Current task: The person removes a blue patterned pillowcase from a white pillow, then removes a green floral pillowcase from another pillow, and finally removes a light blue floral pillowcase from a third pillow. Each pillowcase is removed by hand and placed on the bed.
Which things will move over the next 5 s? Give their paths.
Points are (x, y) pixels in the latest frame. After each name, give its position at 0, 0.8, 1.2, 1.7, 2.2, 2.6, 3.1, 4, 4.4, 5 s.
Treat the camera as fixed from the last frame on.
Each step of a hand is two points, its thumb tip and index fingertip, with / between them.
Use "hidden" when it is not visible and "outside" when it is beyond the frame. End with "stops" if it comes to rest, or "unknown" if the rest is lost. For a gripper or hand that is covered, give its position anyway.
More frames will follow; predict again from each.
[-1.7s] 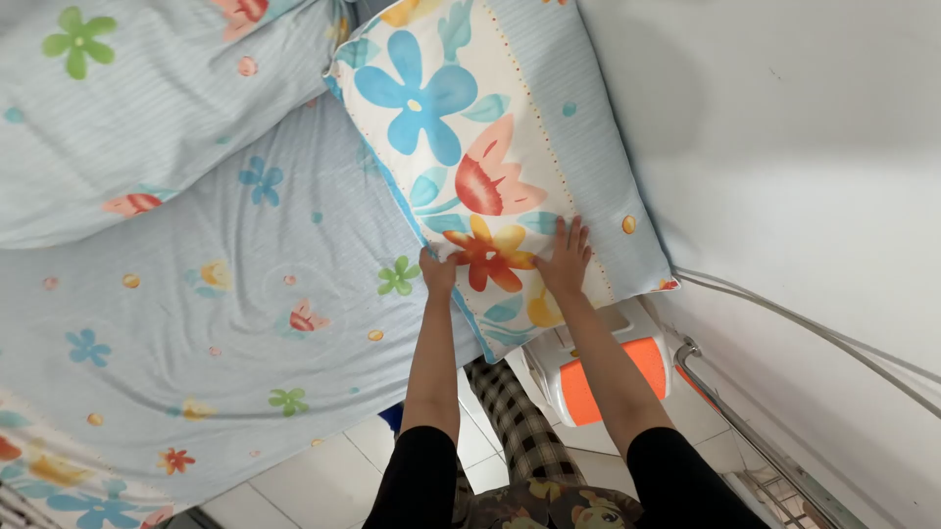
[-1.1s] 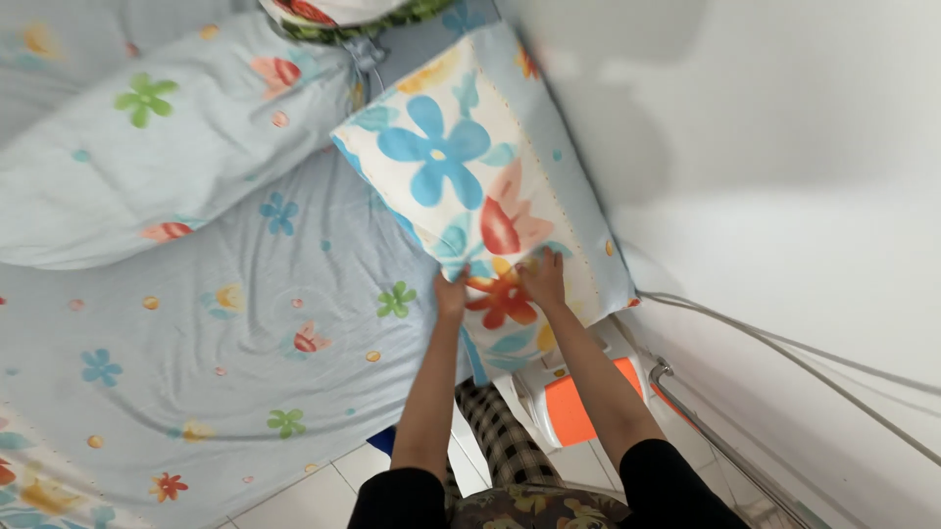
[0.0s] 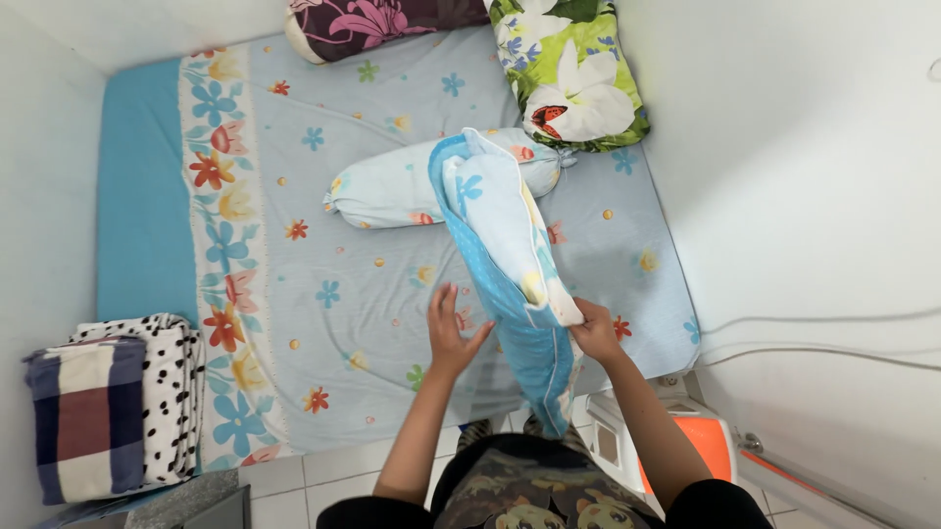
blue floral pillowcase: (512, 279) (500, 318) (516, 322) (524, 326) (524, 320) (542, 335) (529, 343) (558, 358) (517, 298) (531, 316)
white pillow: hidden hidden (483, 318) (494, 313) (510, 314) (522, 311) (512, 314) (546, 330) (570, 281) (571, 299)
left hand: (492, 322)/(454, 287) (522, 365)/(527, 365) (493, 361)/(475, 343) (529, 358)/(535, 329) (552, 377)/(557, 328) (514, 353)/(523, 346) (536, 369)/(544, 366) (493, 282)/(478, 287) (507, 321)/(496, 326) (480, 318)/(475, 322)
right hand: (564, 316)/(559, 307) (546, 333)/(556, 334) (582, 326)/(588, 334) (559, 351)/(583, 326) (583, 350)/(590, 346) (635, 345)/(641, 344) (560, 364)/(567, 345) (618, 353)/(620, 343) (512, 345)/(510, 311) (556, 331)/(552, 323)

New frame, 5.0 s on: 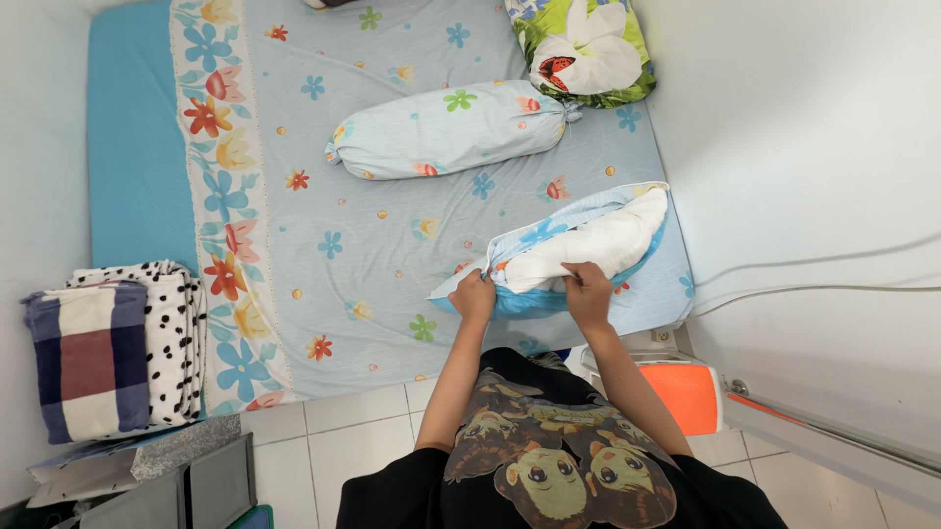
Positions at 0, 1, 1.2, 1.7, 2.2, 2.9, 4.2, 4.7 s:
blue floral pillowcase: (541, 264) (532, 306) (529, 305) (520, 315) (525, 330) (562, 299) (602, 263) (547, 314)
white pillow: (581, 247) (574, 275) (550, 280) (501, 292) (462, 322) (490, 336) (496, 289) (557, 257)
left hand: (489, 271)/(484, 276) (528, 298)/(531, 285) (490, 295)/(500, 282) (473, 306)/(470, 274) (563, 294)/(555, 282) (507, 287)/(503, 286) (535, 242)/(533, 239) (476, 303)/(457, 272)
right hand: (567, 273)/(564, 264) (553, 289)/(554, 282) (583, 275)/(595, 265) (571, 257)/(572, 259) (568, 284)/(558, 288) (578, 281)/(579, 282) (542, 276)/(576, 240) (630, 256)/(629, 254)

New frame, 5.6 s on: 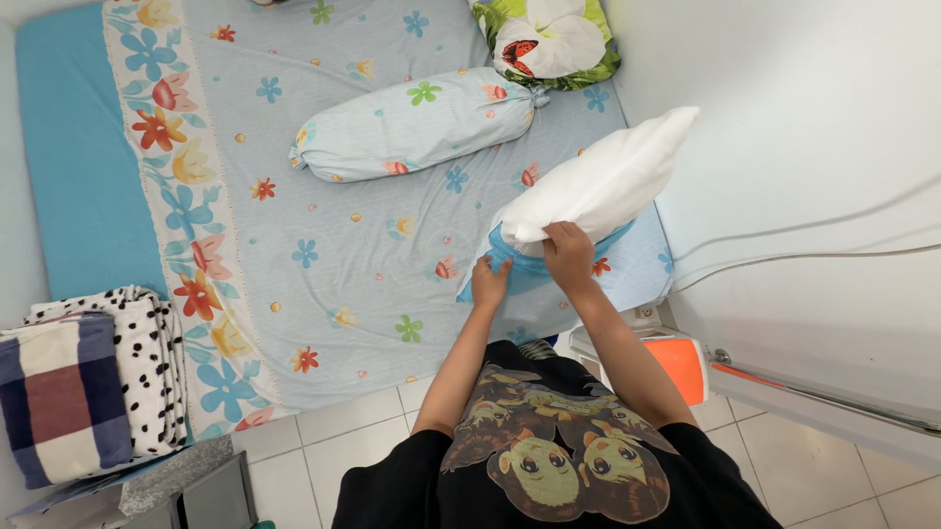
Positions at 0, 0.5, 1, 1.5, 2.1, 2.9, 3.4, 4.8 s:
blue floral pillowcase: (518, 262) (464, 286) (432, 300) (417, 301) (419, 292) (470, 279) (487, 278) (481, 268)
white pillow: (600, 184) (576, 208) (581, 250) (579, 270) (592, 272) (662, 250) (677, 252) (681, 250)
left hand: (512, 259)/(492, 255) (481, 247)/(472, 258) (412, 283)/(407, 287) (500, 269)/(489, 272) (496, 282)/(467, 259) (499, 273)/(491, 268) (439, 262)/(430, 263) (324, 261)/(321, 263)
right hand: (549, 235)/(546, 229) (594, 209)/(594, 203) (687, 220)/(688, 227) (559, 262)/(581, 233) (515, 285)/(506, 276) (587, 265)/(575, 255) (615, 255)/(607, 244) (637, 241)/(636, 228)

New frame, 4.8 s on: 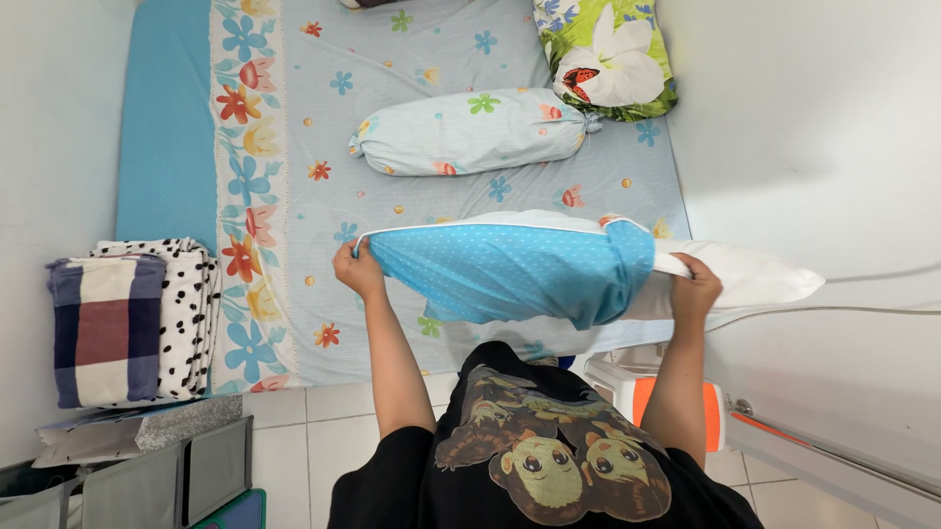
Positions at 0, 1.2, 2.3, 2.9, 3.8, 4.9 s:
blue floral pillowcase: (515, 269) (467, 268) (445, 267) (472, 194) (575, 235) (653, 335)
white pillow: (720, 279) (668, 276) (659, 274) (698, 271) (400, 294) (501, 257)
left hand: (367, 238)/(363, 240) (484, 255)/(482, 251) (509, 261)/(476, 239) (516, 282)/(517, 284) (567, 255)/(550, 243) (573, 271)/(578, 265)
right hand: (675, 265)/(676, 252) (642, 261)/(639, 249) (622, 253)/(622, 242) (712, 231)/(720, 224) (628, 255)/(646, 242) (623, 297)/(626, 283)

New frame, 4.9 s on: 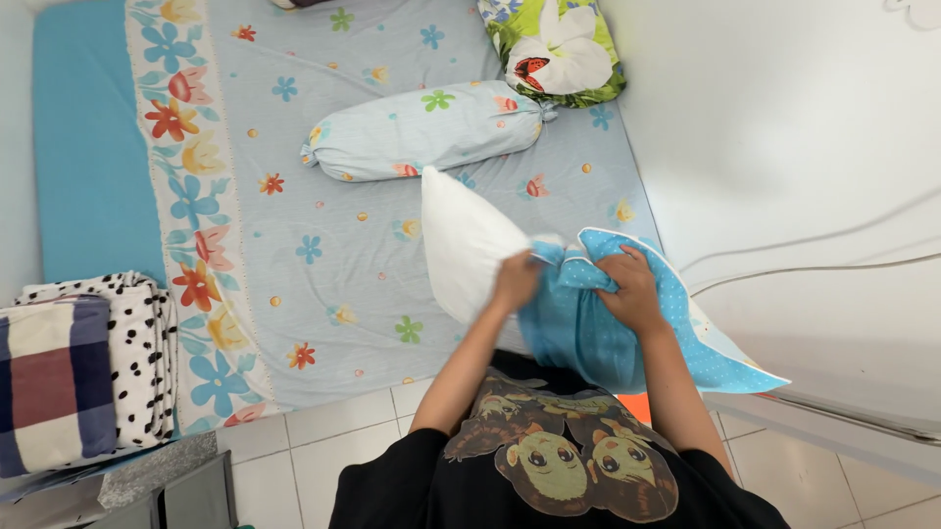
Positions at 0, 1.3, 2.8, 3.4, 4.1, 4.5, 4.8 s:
blue floral pillowcase: (625, 316) (596, 305) (544, 242) (616, 284) (486, 290) (438, 309) (438, 309)
white pillow: (470, 257) (435, 265) (388, 306) (348, 337) (395, 226) (470, 217) (521, 204)
left hand: (542, 262)/(547, 257) (508, 280)/(509, 274) (400, 311)/(401, 305) (358, 300)/(355, 297) (352, 256)/(351, 255) (478, 190)/(481, 187) (554, 163)/(559, 164)
right hand: (593, 283)/(594, 269) (589, 283)/(586, 269) (585, 216)/(585, 214) (614, 239)/(613, 249) (479, 303)/(478, 300) (532, 304)/(526, 316) (561, 315)/(533, 337)

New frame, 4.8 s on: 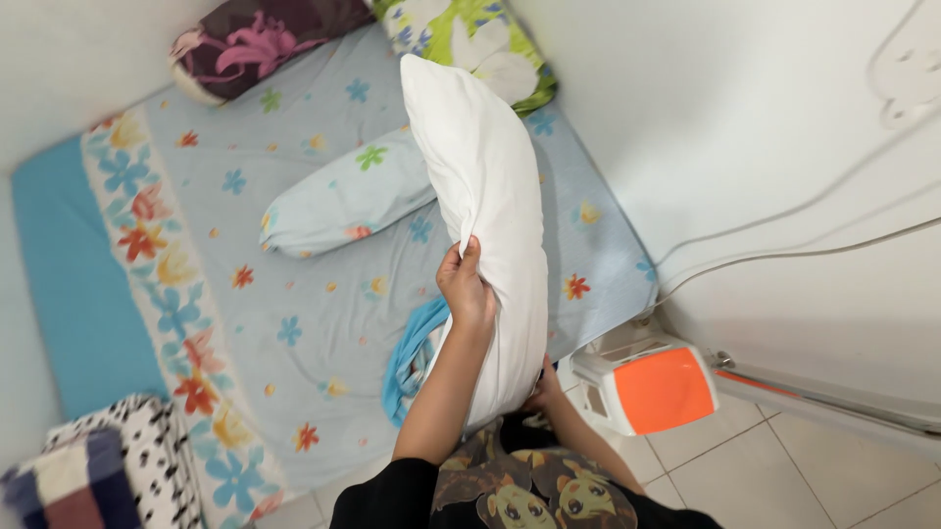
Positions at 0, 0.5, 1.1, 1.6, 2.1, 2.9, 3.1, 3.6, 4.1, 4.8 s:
white pillow: (485, 235) (555, 214) (588, 238) stops
green floral pillow: (473, 41) (473, 41) (473, 41) (473, 41) (473, 41) (473, 41) (473, 41) (473, 41) (459, 53) outside
left hand: (470, 239)/(477, 236) (503, 209)/(506, 212) (515, 323)/(507, 321) (495, 300)/(496, 296) (404, 337)/(407, 332) (366, 307)/(370, 302) (381, 257)/(386, 253) (438, 161)/(436, 157) (452, 148)/(448, 142) (410, 71)/(379, 65)
right hand: (546, 348)/(525, 372) (677, 306)/(691, 310) (639, 304)/(642, 304) (583, 299)/(581, 296) (521, 280)/(520, 278) (497, 233)/(495, 234) (495, 211)/(494, 212) (484, 143)/(484, 143) (482, 138)/(481, 146) (423, 41)/(421, 41)

